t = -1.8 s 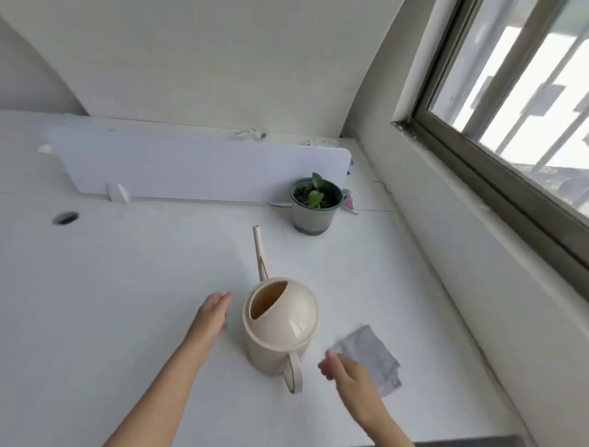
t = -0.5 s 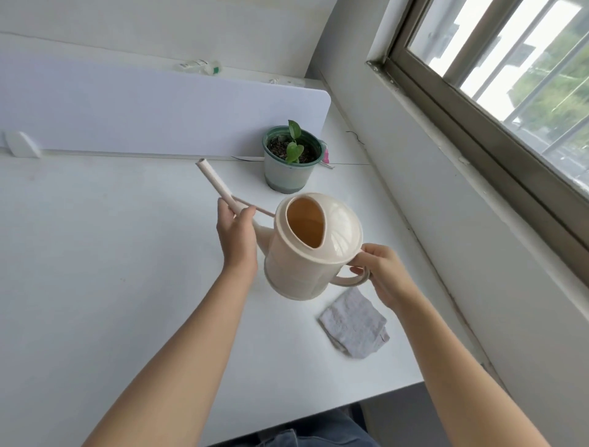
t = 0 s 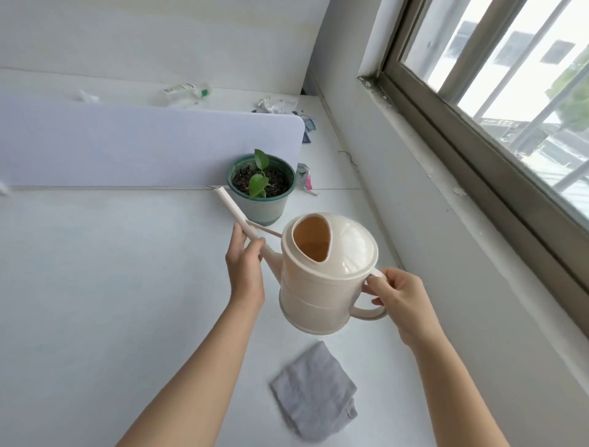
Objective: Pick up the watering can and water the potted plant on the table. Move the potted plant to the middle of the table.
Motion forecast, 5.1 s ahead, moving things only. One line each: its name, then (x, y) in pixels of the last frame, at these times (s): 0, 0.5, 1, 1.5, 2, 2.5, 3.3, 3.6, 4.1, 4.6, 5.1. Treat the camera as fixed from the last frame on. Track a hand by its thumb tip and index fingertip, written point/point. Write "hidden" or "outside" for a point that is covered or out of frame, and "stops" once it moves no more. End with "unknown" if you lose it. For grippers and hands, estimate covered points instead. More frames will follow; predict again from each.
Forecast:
cream watering can: (324, 272) (359, 253) (368, 236) (367, 239) (330, 228) (349, 242) (325, 302) (261, 313) (213, 335) (210, 338) (210, 338)
left hand: (264, 242)/(262, 221) (305, 217)/(309, 213) (320, 201)/(318, 201) (317, 203)/(318, 207) (282, 189)/(281, 195) (301, 198)/(301, 204) (251, 263)/(254, 255) (168, 291)/(172, 277) (109, 327)/(104, 309) (137, 294)/(122, 281) (237, 168)/(227, 169)
right hand: (364, 277)/(368, 292) (396, 258)/(399, 270) (398, 237)/(400, 243) (396, 236)/(391, 236) (353, 222)/(353, 229) (371, 237)/(369, 244) (366, 320)/(371, 331) (303, 331)/(304, 332) (258, 354)/(254, 357) (271, 297)/(266, 291) (310, 204)/(306, 194)

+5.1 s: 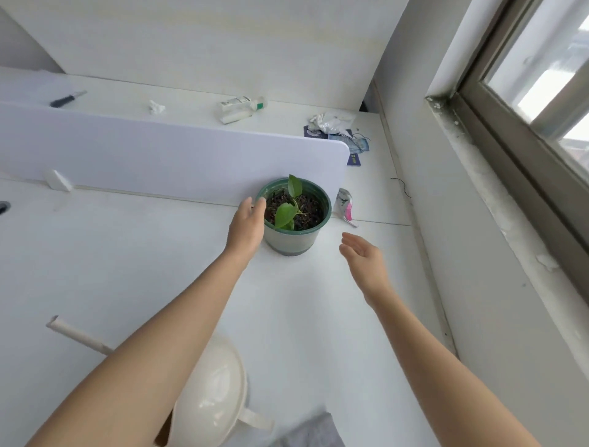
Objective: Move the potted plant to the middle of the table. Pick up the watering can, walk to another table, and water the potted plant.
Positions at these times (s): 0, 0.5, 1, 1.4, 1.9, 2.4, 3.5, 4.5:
cream watering can: (202, 396) (202, 396) (202, 396) (202, 396) (202, 396) (202, 396) (153, 432) hidden
left hand: (262, 198)/(255, 196) (249, 185)/(258, 188) (245, 188)/(251, 194) (271, 192)/(263, 197) (204, 209)/(210, 200) (80, 383)/(93, 366) outside/(21, 380) unknown
right hand: (341, 247)/(339, 232) (326, 206)/(326, 205) (326, 201)/(335, 195) (318, 207)/(329, 202) (319, 275)/(335, 248) (230, 399)/(259, 429) outside unknown

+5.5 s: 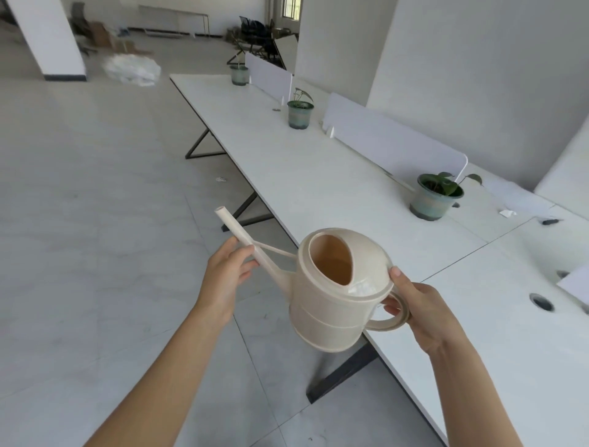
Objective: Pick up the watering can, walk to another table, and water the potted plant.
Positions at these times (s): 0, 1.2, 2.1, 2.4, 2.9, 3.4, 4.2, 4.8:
cream watering can: (339, 288) (353, 203) (414, 215) (417, 216) (425, 219) (435, 220) (425, 207) (394, 223)
left hand: (253, 245)/(261, 239) (327, 163)/(334, 161) (403, 178)/(417, 182) (412, 184)/(425, 184) (421, 190)/(433, 193) (428, 191)/(442, 193) (419, 180)/(431, 187) (388, 180)/(398, 180)
right hand: (383, 266)/(376, 291) (380, 194)/(364, 201) (431, 193)/(415, 202) (430, 192)/(415, 194) (429, 190)/(419, 186) (438, 189)/(428, 186) (423, 172)/(410, 166) (407, 208)/(393, 203)

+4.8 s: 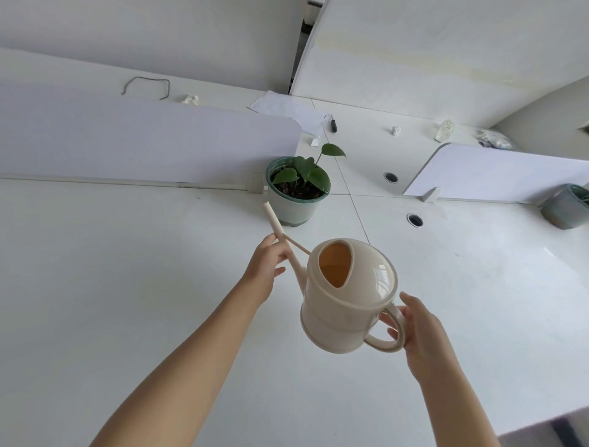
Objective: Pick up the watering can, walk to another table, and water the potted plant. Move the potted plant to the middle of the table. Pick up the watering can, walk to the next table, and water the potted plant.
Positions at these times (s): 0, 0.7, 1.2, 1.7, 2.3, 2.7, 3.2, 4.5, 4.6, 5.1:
cream watering can: (346, 295) (297, 328) (286, 327) (283, 327) (283, 327) (283, 327) (283, 327) (283, 327) (288, 328) (289, 328)
left hand: (286, 248)/(290, 231) (213, 307)/(221, 292) (201, 307)/(208, 296) (260, 203)/(257, 201) (270, 166)/(278, 168) (258, 167)/(258, 170) (267, 163)/(275, 167) (204, 316)/(210, 317) (210, 307)/(215, 305) (215, 308)/(218, 304)
right hand: (396, 296)/(388, 314) (344, 315)/(347, 342) (330, 313)/(346, 333) (337, 213)/(329, 210) (328, 189)/(323, 177) (342, 180)/(330, 183) (345, 175)/(331, 181) (331, 328)/(326, 344) (326, 329)/(321, 347) (315, 330)/(342, 348)

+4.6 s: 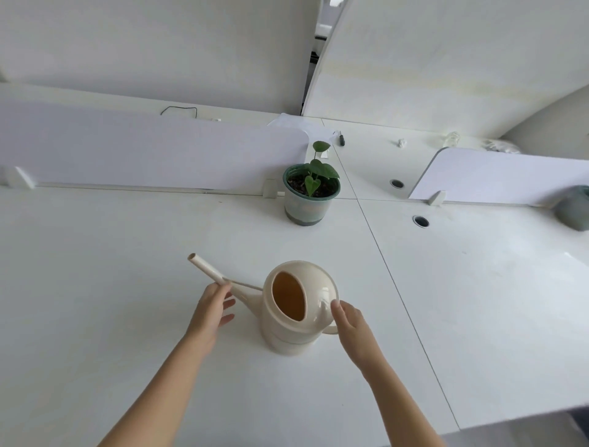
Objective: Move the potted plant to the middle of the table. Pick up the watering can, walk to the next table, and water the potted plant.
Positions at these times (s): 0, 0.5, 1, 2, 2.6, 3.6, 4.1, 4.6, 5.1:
cream watering can: (297, 306) (298, 305) (287, 367) hidden hidden hidden outside outside outside
left hand: (229, 282)/(233, 283) (234, 282)/(236, 280) (163, 402)/(179, 391) unknown
right hand: (327, 293)/(326, 319) (319, 300)/(344, 317) (323, 362)/(359, 361) unknown

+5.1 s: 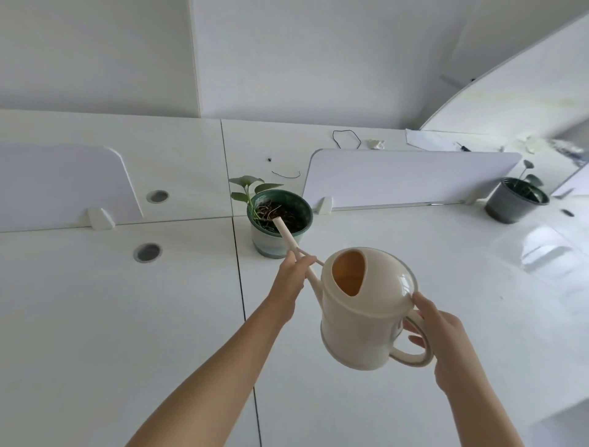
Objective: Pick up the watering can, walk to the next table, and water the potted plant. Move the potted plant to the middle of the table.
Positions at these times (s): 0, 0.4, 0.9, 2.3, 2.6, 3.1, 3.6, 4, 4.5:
cream watering can: (365, 307) (372, 290) (375, 272) (297, 349) (298, 350) (297, 356) stops
left hand: (314, 256)/(311, 251) (328, 238)/(327, 241) (331, 223)/(334, 228) (216, 338)/(206, 319) (219, 348)/(207, 329) (215, 353)/(220, 345) (242, 239)/(224, 228) (247, 212)/(254, 209) (258, 226)/(258, 216)
right hand: (407, 295)/(396, 324) (405, 273)/(402, 298) (403, 256)/(406, 282) (347, 313)/(356, 366) (349, 314)/(360, 375) (349, 292)/(343, 328) (326, 231)/(319, 244) (312, 220)/(304, 221) (309, 213)/(315, 209)

